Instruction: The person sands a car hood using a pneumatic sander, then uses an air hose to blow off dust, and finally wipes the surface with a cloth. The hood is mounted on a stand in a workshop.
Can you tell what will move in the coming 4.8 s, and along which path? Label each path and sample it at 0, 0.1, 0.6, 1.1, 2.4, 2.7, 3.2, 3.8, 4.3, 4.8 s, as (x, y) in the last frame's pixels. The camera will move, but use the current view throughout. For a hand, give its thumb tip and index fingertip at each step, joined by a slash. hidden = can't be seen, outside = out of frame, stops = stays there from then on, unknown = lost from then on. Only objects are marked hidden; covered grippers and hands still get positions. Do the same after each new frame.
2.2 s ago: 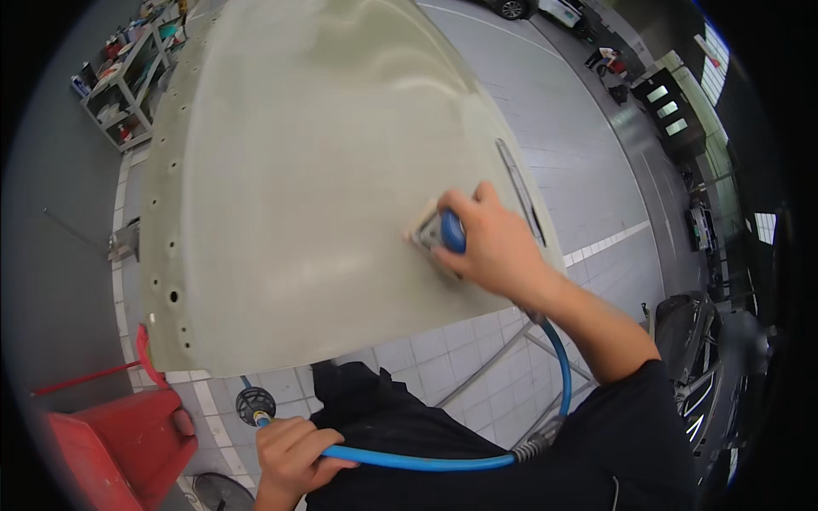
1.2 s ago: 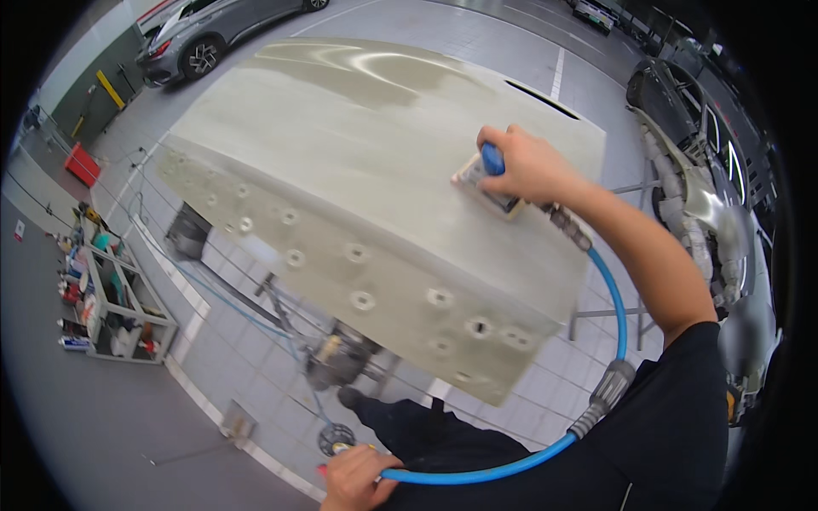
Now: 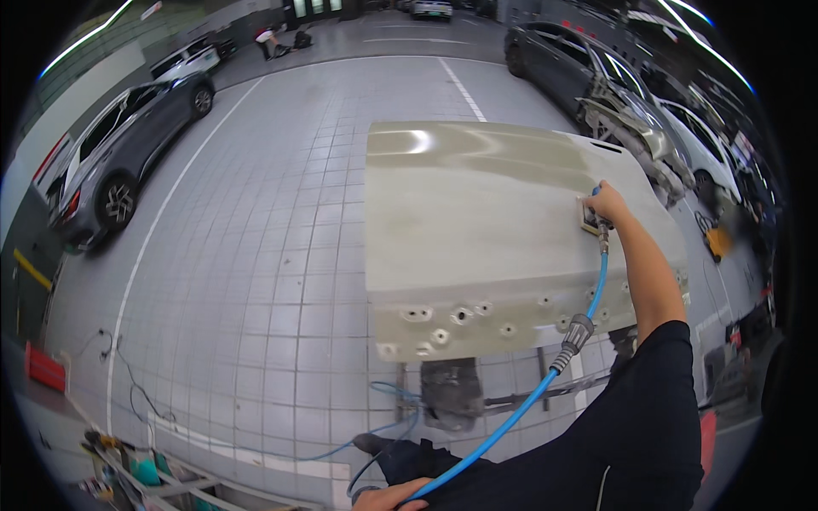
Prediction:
pneumatic sander with blue grip: (593, 213) (570, 207) (393, 172) (415, 276) (433, 163) (406, 151) (399, 134) (374, 138) stops
blue air hose: (514, 418) (479, 415) (318, 392) (192, 281) (282, 135) (276, 127) (273, 120) (275, 117) (311, 98) (345, 88)
left hand: (425, 505)/(429, 479) (372, 485)/(381, 464) (213, 368)/(233, 368) (168, 191)/(187, 198) (314, 130)/(322, 136) (308, 129)/(316, 134) (306, 127)/(314, 132) (307, 122)/(315, 127) (351, 102)/(356, 111) (395, 93)/(395, 103)
right hand: (584, 204)/(598, 187) (560, 196)/(573, 179) (383, 175)/(397, 156) (405, 279)/(440, 270) (425, 162)/(447, 161) (397, 152)/(416, 150) (390, 137)/(407, 132) (366, 141)/(383, 135) (363, 135)/(377, 134) (368, 136)/(371, 139)

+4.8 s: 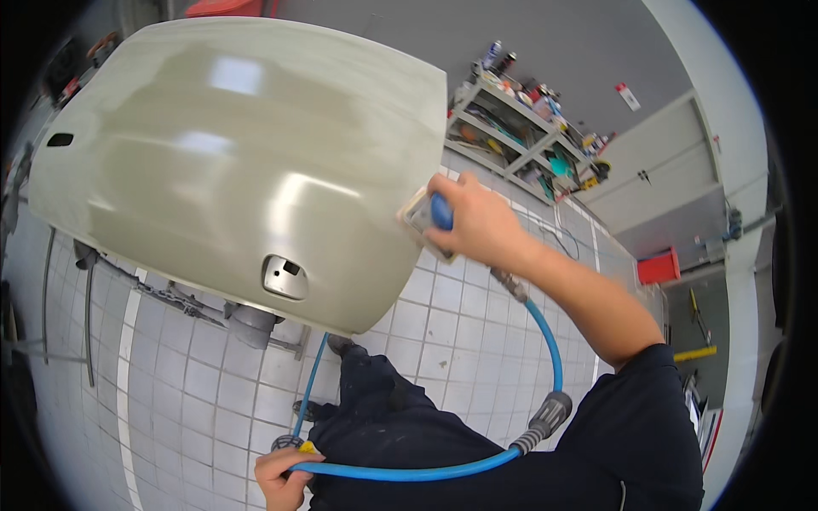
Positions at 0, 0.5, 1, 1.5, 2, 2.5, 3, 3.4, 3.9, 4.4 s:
pneumatic sander with blue grip: (431, 217) (449, 158) (416, 217) (381, 207) (257, 174) (423, 262) (452, 363) (441, 352) (442, 342) (447, 282)
blue air hose: (467, 469) (433, 441) (395, 474) (284, 466) (238, 452) (287, 433) (315, 424) (322, 429) (331, 436) (304, 463)
left hand: (318, 471)/(319, 457) (303, 452)/(300, 434) (281, 412)/(286, 395) (199, 370)/(215, 365) (179, 357)/(200, 352) (407, 204)/(414, 166) (402, 287)/(419, 229) (422, 246)/(429, 190) (417, 257)/(434, 198) (373, 372)/(396, 323)
right hand: (433, 236)/(438, 198) (441, 167)/(452, 138) (421, 241)/(425, 204) (380, 225)/(396, 191) (250, 207)/(260, 165) (414, 286)/(440, 255) (437, 371)/(474, 363) (426, 361)/(463, 350) (431, 351)/(464, 338) (435, 297)/(471, 273)

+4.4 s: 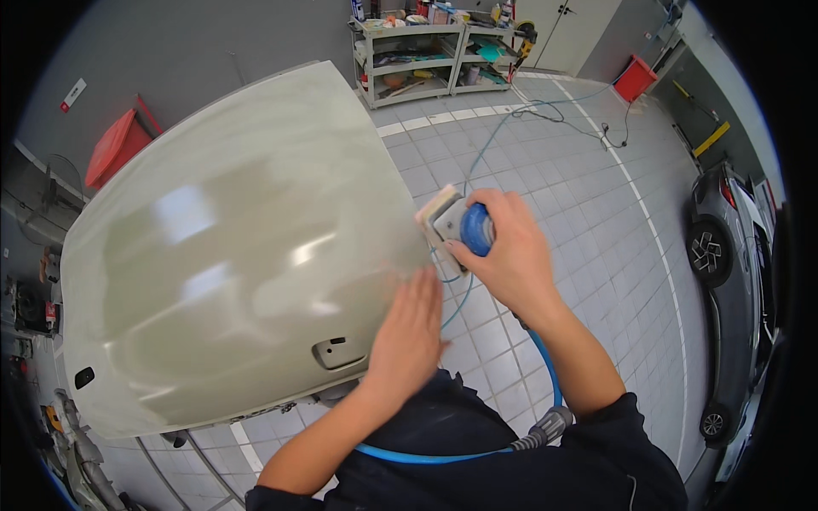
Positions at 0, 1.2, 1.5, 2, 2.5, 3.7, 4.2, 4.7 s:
pneumatic sander with blue grip: (458, 229) (372, 310) (358, 329) (374, 324) (415, 345) (380, 387) (177, 436) (224, 418)
blue air hose: (441, 459) (346, 400) (307, 422) (328, 407) (328, 411) (274, 425) (177, 462) (207, 461)
left hand: (453, 342)/(442, 290) (354, 417)/(366, 408) (296, 407)/(297, 374) (323, 424)/(323, 390) (317, 426)/(325, 395) (293, 442)/(307, 417) (154, 460)/(155, 446) (188, 446)/(193, 426)
right hand: (458, 248)/(472, 207) (373, 326)/(365, 307) (374, 332)/(377, 309) (384, 328)/(383, 323) (415, 357)/(412, 353) (419, 403)/(399, 383) (184, 452)/(183, 440) (235, 427)/(233, 423)

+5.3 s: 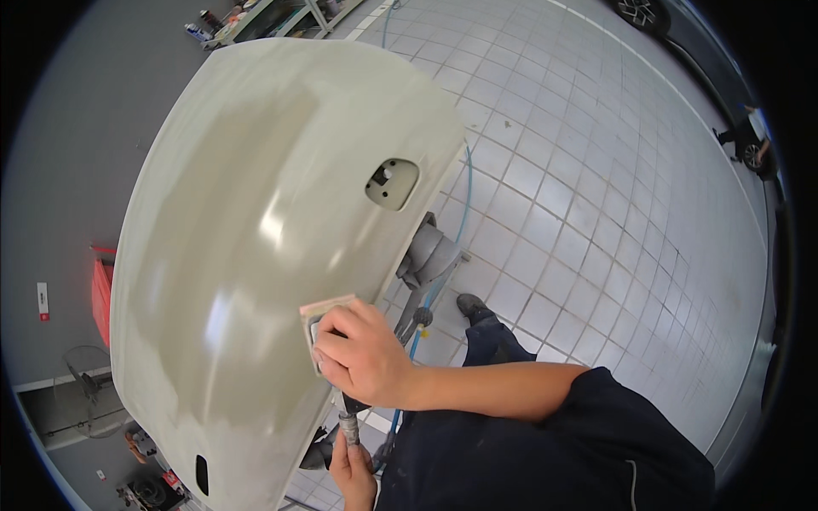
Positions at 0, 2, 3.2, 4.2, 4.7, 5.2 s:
pneumatic sander with blue grip: (325, 335) (371, 276) (442, 169) (241, 387) (233, 381) (376, 208)
blue air hose: (396, 415) (418, 365) (421, 290) (351, 439) (345, 392) (363, 378)
left hand: (353, 444)/(346, 422) (380, 384)/(379, 370) (423, 295)/(409, 275) (322, 451)/(324, 424) (353, 439)/(366, 424) (430, 362)/(449, 358)
right hand: (332, 349)/(330, 346) (378, 262)/(381, 265) (450, 151)/(445, 158) (210, 359)/(224, 361) (234, 371)/(232, 362) (379, 207)/(377, 167)

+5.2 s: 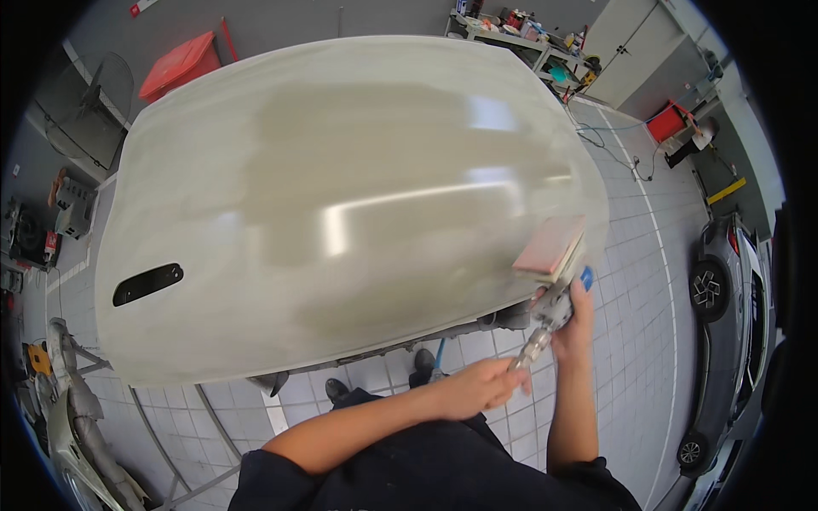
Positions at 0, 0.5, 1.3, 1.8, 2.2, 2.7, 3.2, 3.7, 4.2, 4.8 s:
pneumatic sander with blue grip: (556, 271) (262, 294) (526, 251) (304, 309) (541, 261) (290, 353) (523, 301) (326, 267) (584, 189) (566, 177)
blue air hose: (440, 354) (413, 360) (455, 344) (396, 370) (438, 358) (387, 382) (443, 366) (435, 367) (545, 337) (599, 341)
left hand: (518, 375)/(518, 382) (314, 411)/(336, 414) (483, 356)/(480, 352) (398, 431)/(404, 411) (510, 385)/(499, 363) (367, 432)/(371, 416) (477, 413)/(469, 389) (428, 420)/(439, 402) (463, 390)/(464, 380) (507, 379)/(517, 364)
right hand: (575, 276)/(568, 252) (250, 336)/(256, 296) (525, 249)/(540, 235) (309, 345)/(304, 329) (534, 267)/(548, 250) (292, 385)/(278, 373) (506, 315)/(521, 297) (325, 315)/(323, 287) (576, 194)/(582, 172) (559, 165)/(571, 157)

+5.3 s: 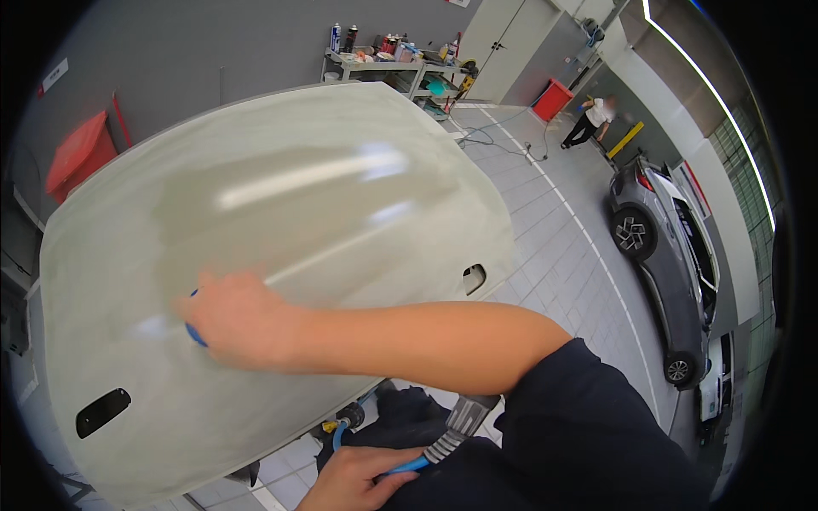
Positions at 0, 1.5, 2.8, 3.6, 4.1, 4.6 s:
pneumatic sander with blue grip: (196, 322) (236, 357) (395, 200) (242, 213) (423, 159) (256, 179)
blue air hose: (441, 447) (446, 377) (532, 333) (460, 291) (520, 272) (474, 255)
left hand: (413, 474)/(424, 450) (419, 419)/(421, 388) (482, 373)/(498, 347) (413, 376)/(426, 332) (486, 322)/(494, 295) (449, 345)/(451, 300)
right hand: (226, 333)/(210, 314) (262, 360)/(229, 358) (397, 209)/(394, 182) (254, 220)/(246, 196) (421, 162)/(419, 141) (265, 183)/(253, 161)

